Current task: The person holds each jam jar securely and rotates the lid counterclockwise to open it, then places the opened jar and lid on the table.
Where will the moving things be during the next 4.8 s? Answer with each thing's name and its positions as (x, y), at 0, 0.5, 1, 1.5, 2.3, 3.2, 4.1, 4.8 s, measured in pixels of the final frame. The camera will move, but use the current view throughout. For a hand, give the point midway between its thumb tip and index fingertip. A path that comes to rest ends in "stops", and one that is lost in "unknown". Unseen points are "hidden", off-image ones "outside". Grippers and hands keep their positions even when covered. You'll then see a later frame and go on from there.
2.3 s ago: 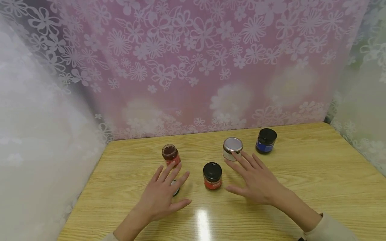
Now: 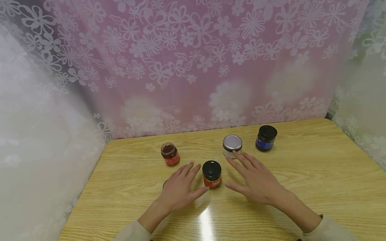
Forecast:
glass jam jar with bright red label: (212, 179) (212, 179) (212, 179) (211, 178) (211, 178) (204, 174) (208, 185) (208, 188)
black jar lid with white inside: (212, 169) (212, 169) (212, 169) (211, 169) (210, 170) (203, 165) (216, 177) (218, 180)
left hand: (208, 175) (211, 173) (216, 174) (220, 175) (219, 177) (213, 174) (217, 184) (217, 187)

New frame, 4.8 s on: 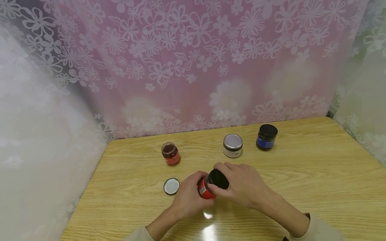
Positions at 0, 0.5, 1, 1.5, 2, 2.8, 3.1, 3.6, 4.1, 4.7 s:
glass jam jar with bright red label: (209, 187) (211, 191) (211, 194) (211, 199) (210, 203) (201, 183) (200, 175) (202, 166) (203, 164) (202, 158)
black jar lid with white inside: (218, 179) (220, 183) (221, 186) (221, 192) (220, 196) (223, 181) (225, 181) (225, 186) stops
left hand: (217, 187) (221, 191) (221, 196) (222, 203) (219, 207) (210, 185) (209, 176) (209, 168) (210, 166) (209, 162)
right hand: (215, 177) (217, 181) (216, 185) (216, 191) (216, 197) (221, 180) (224, 181) (224, 186) stops

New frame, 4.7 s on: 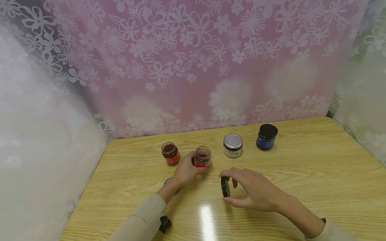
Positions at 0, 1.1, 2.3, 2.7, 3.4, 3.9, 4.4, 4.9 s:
glass jam jar with bright red label: (202, 158) (202, 150) stops
black jar lid with white inside: (226, 187) (225, 189) (227, 185) (227, 184) (222, 179) (217, 181) (211, 183) (210, 184)
left hand: (209, 161) (208, 154) (203, 160) (201, 167) (197, 178) (196, 181) (194, 183) (195, 185)
right hand: (225, 187) (225, 188) (228, 185) (228, 184) (224, 178) (218, 180) (213, 183) (212, 184)

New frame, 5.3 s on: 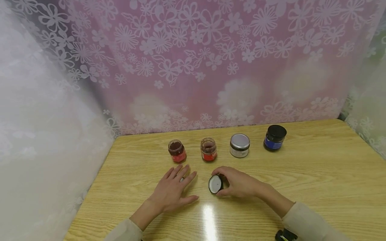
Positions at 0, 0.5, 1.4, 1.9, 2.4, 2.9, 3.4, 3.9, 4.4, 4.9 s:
right hand: (218, 184) (217, 184) (214, 183) (214, 183) (213, 182) (220, 180) (234, 175) (244, 174) (254, 172) (260, 172)

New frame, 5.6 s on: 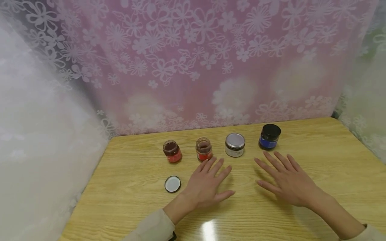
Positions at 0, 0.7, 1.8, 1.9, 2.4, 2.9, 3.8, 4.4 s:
left hand: (236, 178) (236, 164) (233, 149) (233, 148) (236, 145) (239, 144) (240, 146) (242, 151)

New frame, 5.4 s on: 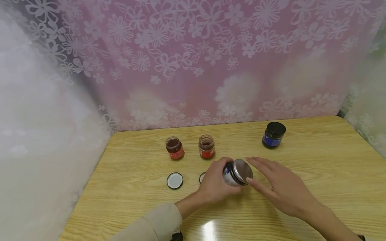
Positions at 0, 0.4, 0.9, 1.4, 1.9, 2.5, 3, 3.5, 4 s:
dark jam jar with white label: (234, 174) (234, 179) (233, 183) (232, 186) (234, 192) (234, 193) (234, 192) (233, 189) (230, 183)
silver jar lid: (242, 171) (243, 176) (244, 180) (242, 182) (246, 187) (248, 190) (246, 187) (249, 176) (257, 171)
left hand: (243, 173) (243, 178) (243, 182) (242, 186) (246, 191) (248, 194) (245, 194) (241, 190) (238, 183)
right hand: (251, 169) (244, 172) (241, 176) (241, 178) (240, 184) (240, 187) (241, 186) (247, 173) (259, 164)

